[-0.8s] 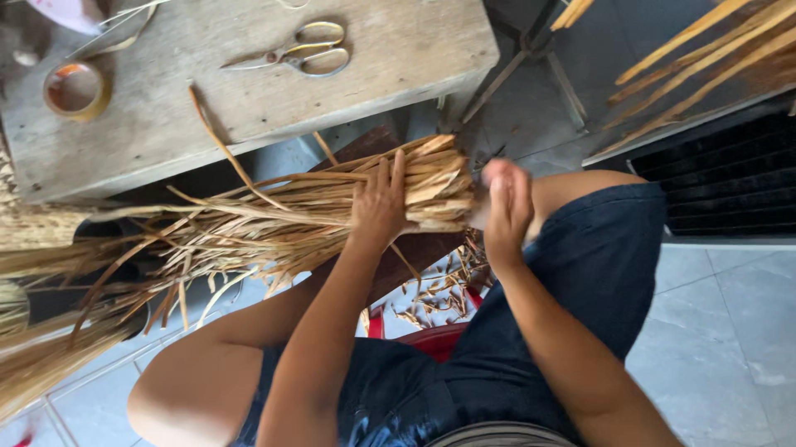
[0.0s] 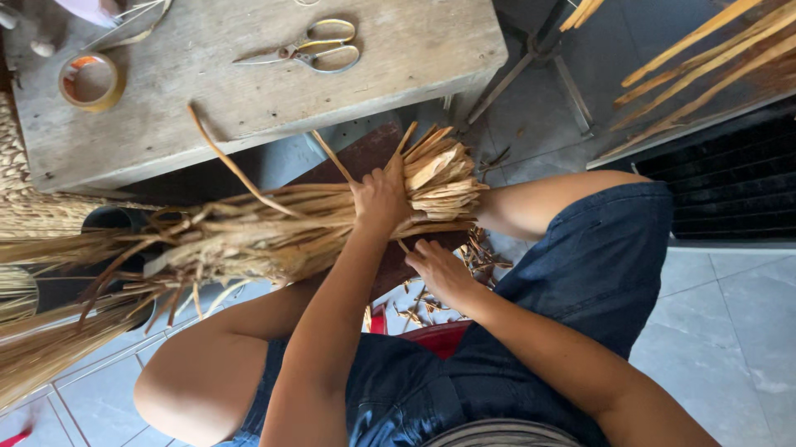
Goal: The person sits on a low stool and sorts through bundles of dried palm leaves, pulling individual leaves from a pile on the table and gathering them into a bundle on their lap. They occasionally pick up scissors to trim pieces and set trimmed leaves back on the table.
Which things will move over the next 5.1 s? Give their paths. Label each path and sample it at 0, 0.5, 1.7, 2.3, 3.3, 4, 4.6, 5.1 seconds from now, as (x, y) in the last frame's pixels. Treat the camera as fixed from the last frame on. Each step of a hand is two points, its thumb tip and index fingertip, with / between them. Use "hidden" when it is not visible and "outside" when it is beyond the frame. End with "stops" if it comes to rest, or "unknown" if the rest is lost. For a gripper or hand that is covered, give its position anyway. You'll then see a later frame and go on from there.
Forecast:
bundle of dried palm leaves: (326, 221) (338, 213) (330, 218) (323, 226) (320, 231) (312, 228) stops
single dried palm leaf strip: (402, 245) (370, 262) (397, 221) (390, 207) (388, 177) (391, 185) (376, 182) (384, 191)
left hand: (425, 214)/(394, 145) (389, 136)/(368, 118) (375, 159)/(377, 151) (379, 179)/(379, 170) (383, 203)/(368, 193) (395, 210)/(381, 194) (379, 200)/(373, 194) (383, 201)/(378, 196)
right hand: (421, 268)/(408, 257) (394, 268)/(400, 260) (401, 222)/(395, 201) (384, 164)/(380, 152) (374, 189)/(369, 186) (375, 189)/(373, 186) (371, 227)/(347, 218) (384, 180)/(388, 178)

